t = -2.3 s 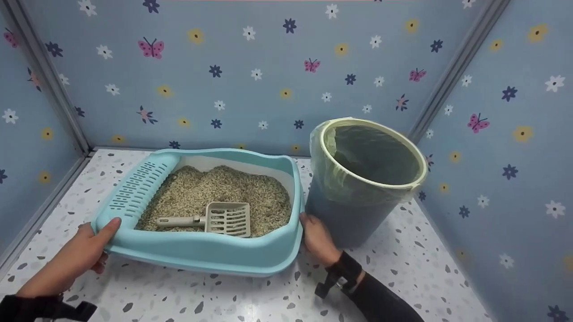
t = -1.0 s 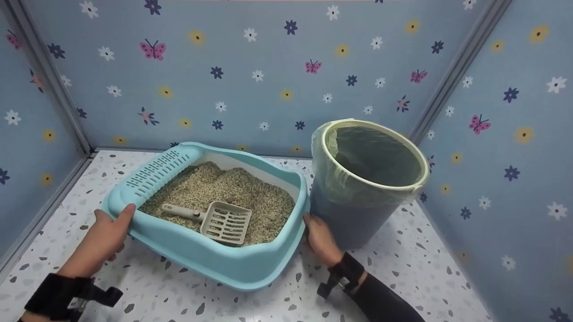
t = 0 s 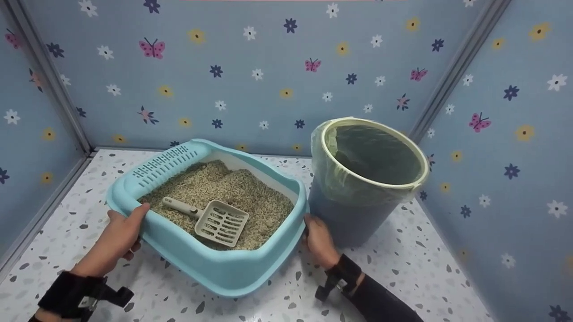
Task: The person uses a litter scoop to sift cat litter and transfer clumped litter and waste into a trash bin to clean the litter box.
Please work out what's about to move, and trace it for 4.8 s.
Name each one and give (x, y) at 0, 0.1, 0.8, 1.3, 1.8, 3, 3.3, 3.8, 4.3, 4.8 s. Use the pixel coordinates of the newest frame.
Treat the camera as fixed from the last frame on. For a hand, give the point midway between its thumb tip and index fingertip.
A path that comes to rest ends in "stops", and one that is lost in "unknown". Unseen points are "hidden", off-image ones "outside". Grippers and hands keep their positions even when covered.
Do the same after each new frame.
light blue litter box: (211, 213) (212, 212) (213, 213) (215, 215) (219, 215) (224, 216) stops
left hand: (123, 202) (126, 201) (145, 203) (147, 200) (149, 192) (153, 203) (156, 203) (160, 199) stops
right hand: (299, 216) (298, 218) (298, 217) (298, 217) (296, 226) (289, 218) (288, 214) (291, 225) (302, 208) (234, 186)

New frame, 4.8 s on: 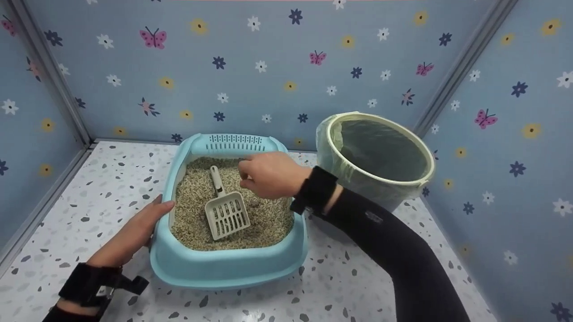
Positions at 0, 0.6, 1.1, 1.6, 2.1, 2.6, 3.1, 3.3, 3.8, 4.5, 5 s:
beige slotted litter scoop: (225, 208) (225, 211) (225, 211) (221, 205) (212, 159) (207, 157) (204, 162) (209, 160) (196, 160) (204, 174) (204, 173)
right hand: (238, 180) (215, 183) (215, 191) (224, 181) (228, 149) (228, 154) (222, 172) (224, 176) (215, 172) (229, 171) (236, 174)

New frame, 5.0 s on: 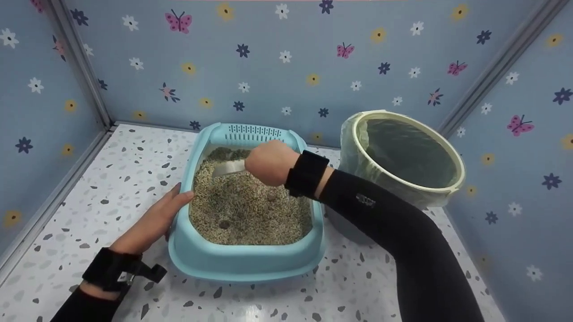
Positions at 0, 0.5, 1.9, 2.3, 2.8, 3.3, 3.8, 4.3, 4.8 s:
beige slotted litter scoop: (231, 167) (225, 154) (253, 177) (256, 154) (267, 157) (267, 169) (264, 186) (274, 195) (284, 204)
right hand: (257, 167) (245, 157) (277, 173) (272, 160) (276, 164) (281, 170) (279, 177) (271, 195) unknown

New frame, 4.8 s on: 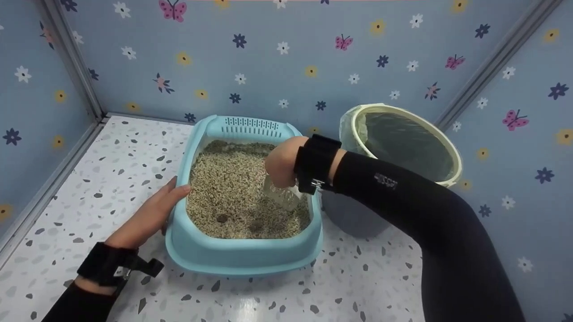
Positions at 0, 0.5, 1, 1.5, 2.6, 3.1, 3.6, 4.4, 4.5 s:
beige slotted litter scoop: (283, 198) (293, 207) (286, 210) (284, 210) (261, 214) (244, 212) (226, 211) (217, 203) (216, 200)

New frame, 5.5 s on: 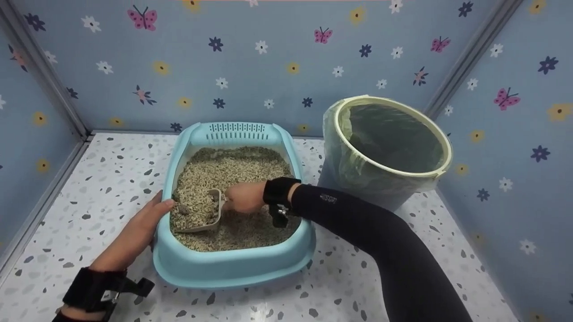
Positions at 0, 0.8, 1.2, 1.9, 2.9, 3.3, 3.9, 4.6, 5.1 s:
beige slotted litter scoop: (202, 210) (203, 209) (202, 205) (203, 192) (202, 187) (202, 185) (209, 190) (223, 166) (238, 163)
right hand: (223, 203) (224, 204) (222, 200) (222, 189) (223, 185) (223, 184) (232, 187) (247, 172) (263, 169)

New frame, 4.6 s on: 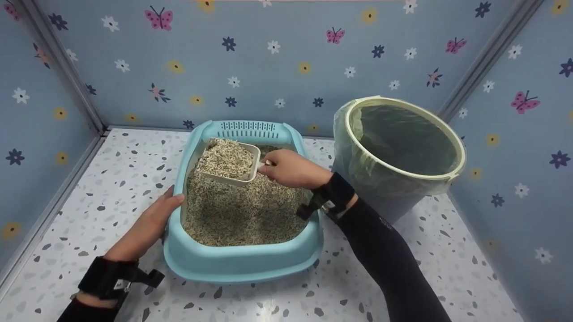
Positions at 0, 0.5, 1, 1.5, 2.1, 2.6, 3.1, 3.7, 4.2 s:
beige slotted litter scoop: (233, 163) (248, 160) (271, 172) (274, 177) (278, 181) (283, 181) (271, 189) (276, 191) (262, 197)
right hand: (256, 169) (272, 166) (292, 176) (294, 183) (297, 184) (299, 183) (291, 188) (291, 191) (286, 193)

